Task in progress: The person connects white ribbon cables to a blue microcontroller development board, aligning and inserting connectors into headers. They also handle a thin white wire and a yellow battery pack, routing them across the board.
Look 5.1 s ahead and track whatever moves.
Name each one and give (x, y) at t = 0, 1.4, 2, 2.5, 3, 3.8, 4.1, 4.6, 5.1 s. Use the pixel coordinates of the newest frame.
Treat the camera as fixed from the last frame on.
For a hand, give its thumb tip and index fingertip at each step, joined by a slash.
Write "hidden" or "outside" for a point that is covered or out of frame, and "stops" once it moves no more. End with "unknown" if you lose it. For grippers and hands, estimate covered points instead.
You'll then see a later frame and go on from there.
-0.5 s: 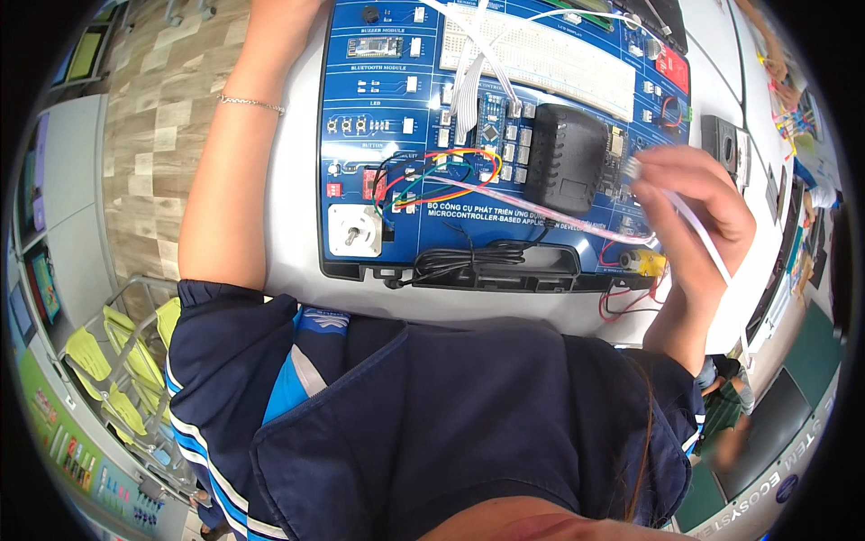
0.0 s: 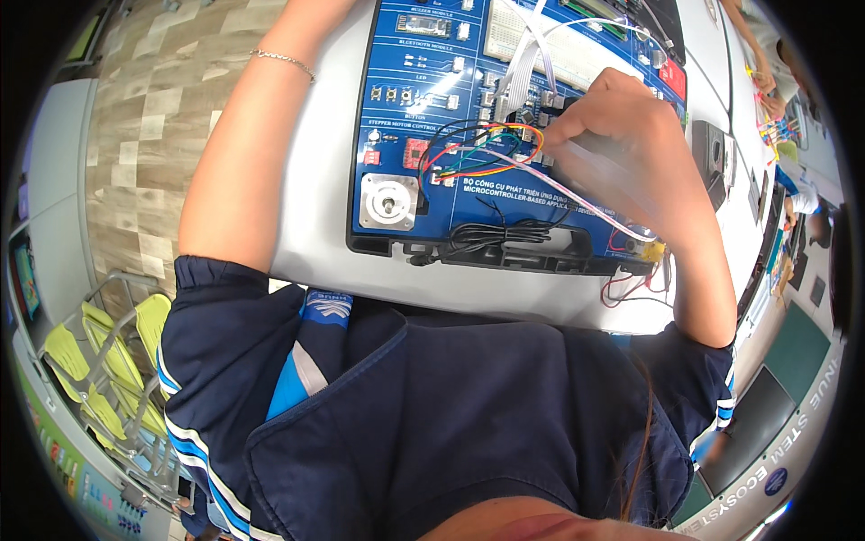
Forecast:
white-pink ribbon cable with white connector: (604, 176) (448, 90) (634, 75) (684, 89) (623, 77) (677, 123) (705, 141) (707, 167) (712, 126)
right hand: (572, 148)/(565, 137) (568, 140)/(567, 123) (584, 149)/(587, 139) (589, 138)/(590, 127) (580, 155)/(587, 142) (582, 187)/(587, 173) (587, 170)/(593, 154) (599, 145)/(595, 119) (609, 128)/(608, 100)

